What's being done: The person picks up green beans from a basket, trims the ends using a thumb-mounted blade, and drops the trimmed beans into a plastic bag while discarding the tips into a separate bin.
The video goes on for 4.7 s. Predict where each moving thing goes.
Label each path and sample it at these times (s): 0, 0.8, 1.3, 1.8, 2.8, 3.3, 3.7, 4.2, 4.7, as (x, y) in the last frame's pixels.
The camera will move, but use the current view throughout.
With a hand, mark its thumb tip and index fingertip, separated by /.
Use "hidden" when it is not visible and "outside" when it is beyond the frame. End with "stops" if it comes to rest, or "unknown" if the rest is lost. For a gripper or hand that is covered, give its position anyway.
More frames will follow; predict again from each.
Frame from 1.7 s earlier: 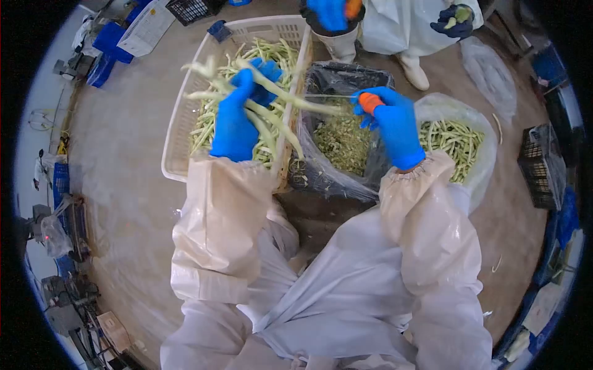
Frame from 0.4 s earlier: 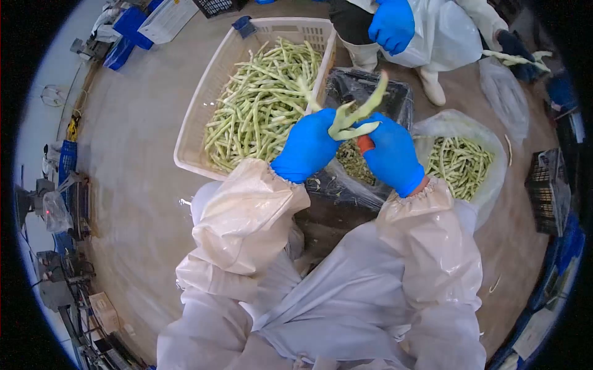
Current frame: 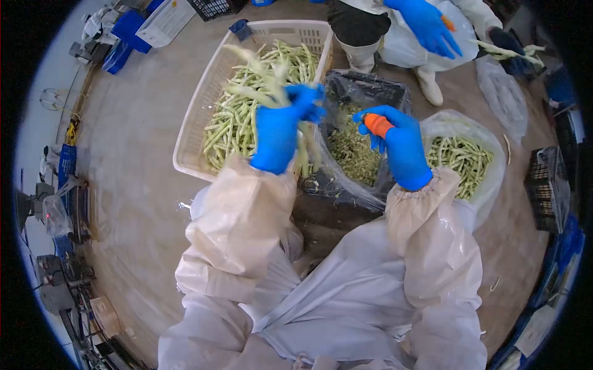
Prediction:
small bunch of green beans: (276, 94) (343, 144) (323, 119) (279, 95) (283, 96) (301, 124) (317, 126) (323, 131) (285, 121)
left hand: (313, 89)/(314, 89) (367, 170)/(374, 162) (341, 129)/(339, 116) (290, 82)/(296, 78) (296, 81)/(301, 71) (303, 101)/(313, 96) (330, 111)/(340, 104) (342, 122)/(353, 117) (305, 126)/(307, 120)
right hand: (368, 121)/(363, 115) (393, 106)/(387, 86) (386, 119)/(381, 111) (374, 126)/(374, 123) (359, 131)/(350, 126) (350, 142)/(344, 135) (356, 139)/(351, 132) (373, 119)/(372, 111) (407, 99)/(409, 93)

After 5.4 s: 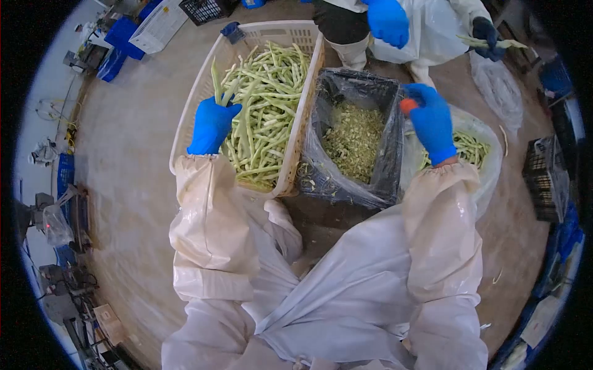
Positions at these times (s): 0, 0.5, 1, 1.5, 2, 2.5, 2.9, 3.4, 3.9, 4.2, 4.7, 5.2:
small bunch of green beans: (223, 100) (302, 120) (316, 117) (334, 133) (242, 91) (255, 99) (319, 117) (327, 113) (192, 98) (208, 86) (329, 106) (339, 120)
left hand: (239, 104)/(236, 102) (323, 104)/(343, 116) (337, 121)/(344, 117) (344, 125)/(344, 126) (221, 74)/(232, 66) (232, 76)/(245, 66) (320, 110)/(324, 96) (339, 118)/(339, 114) (181, 78)/(190, 70) (232, 76)/(227, 72) (324, 111)/(329, 101) (335, 128)/(337, 113)
right hand: (408, 96)/(408, 89) (373, 104)/(368, 89) (365, 121)/(362, 115) (361, 124)/(355, 123) (390, 109)/(386, 103) (340, 137)/(332, 130) (355, 130)/(353, 125) (355, 122)/(349, 115) (389, 112)/(386, 105) (381, 112)/(383, 95) (373, 107)/(370, 88) (363, 126)/(364, 126)

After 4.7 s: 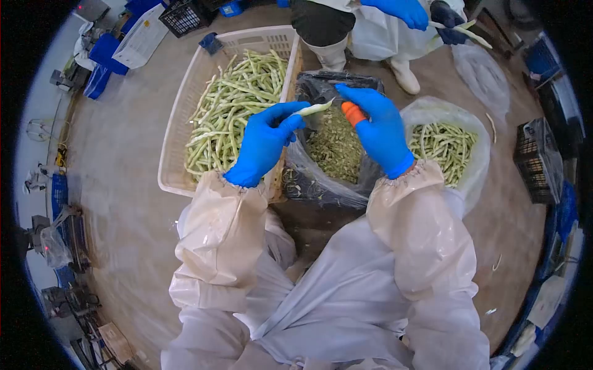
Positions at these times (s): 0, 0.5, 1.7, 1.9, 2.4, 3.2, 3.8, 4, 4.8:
small bunch of green beans: (304, 112) (315, 125) (288, 125) (303, 117) hidden hidden hidden hidden hidden
left hand: (298, 118)/(303, 106) (311, 134)/(313, 118) (257, 100)/(254, 87) (299, 108)/(290, 73) (266, 103)/(268, 94) (257, 96)/(254, 84) (294, 103)/(290, 91) (302, 106)/(298, 95) (291, 107)/(289, 95)
right hand: (348, 109)/(343, 90) (339, 129)/(341, 128) (330, 143)/(328, 140) (336, 141)/(339, 140) (351, 115)/(340, 107) (439, 164)/(441, 156) (426, 196)/(438, 179) (421, 214)/(427, 206) (463, 175)/(463, 175)

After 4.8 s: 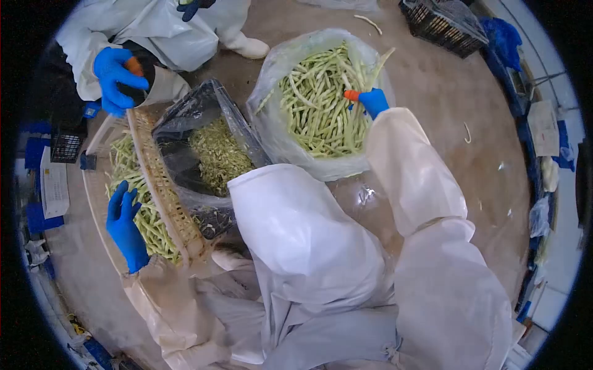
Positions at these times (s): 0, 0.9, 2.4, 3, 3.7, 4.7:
large bunch of green beans: (369, 81) (80, 195) (144, 186) (129, 202) (142, 207) (128, 223)
left hand: (125, 196)/(123, 184) (100, 216)/(93, 185) (137, 195)/(160, 175) (138, 211)/(144, 190) (151, 213)/(139, 186) (112, 213)/(121, 187)
right hand: (348, 92)/(351, 92) (81, 222)/(92, 197) (136, 192)/(150, 188) (131, 221)/(128, 191) (148, 227)/(147, 202) (146, 165)/(136, 157)

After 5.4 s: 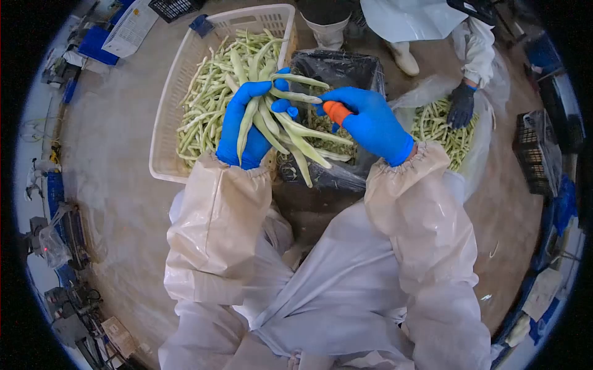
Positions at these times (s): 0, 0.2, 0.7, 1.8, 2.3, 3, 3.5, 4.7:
large bunch of green beans: (267, 111) (270, 111) (271, 108) (280, 120) (215, 104) (197, 111) (219, 114) (271, 114)
single green bean: hidden hidden hidden hidden hidden (321, 135) (321, 135) (341, 88)
left hand: (263, 85)/(289, 71) (273, 86)/(290, 77) (277, 91)/(287, 89) (291, 102)/(299, 103) (195, 82)/(211, 75) (172, 74)/(183, 80) (204, 77)/(216, 69) (287, 96)/(297, 95)
right hand: (332, 109)/(323, 104) (334, 106)/(329, 102) (365, 80)/(360, 65) (359, 83)/(345, 81) (332, 111)/(326, 107) (328, 146)/(339, 149) (330, 145)/(333, 136) (362, 77)/(336, 83)

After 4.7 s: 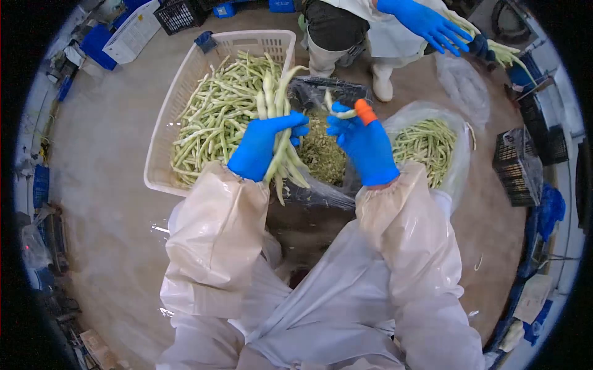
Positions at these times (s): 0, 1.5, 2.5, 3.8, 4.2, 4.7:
large bunch of green beans: (280, 131) (260, 108) (267, 130) (219, 120) (278, 138) (268, 119)
single green bean: (340, 113) (288, 125) (288, 112) (337, 111) (326, 84) (293, 97)
left hand: (296, 116)/(303, 116) (282, 105)/(274, 99) (269, 107)/(276, 103) (205, 89)/(211, 93) (278, 107)/(289, 102) (288, 115)/(289, 107)
right hand: (361, 103)/(337, 108) (333, 122)/(327, 111) (331, 120)/(324, 118) (336, 120)/(329, 114) (349, 101)/(334, 86) (340, 111)/(338, 97)

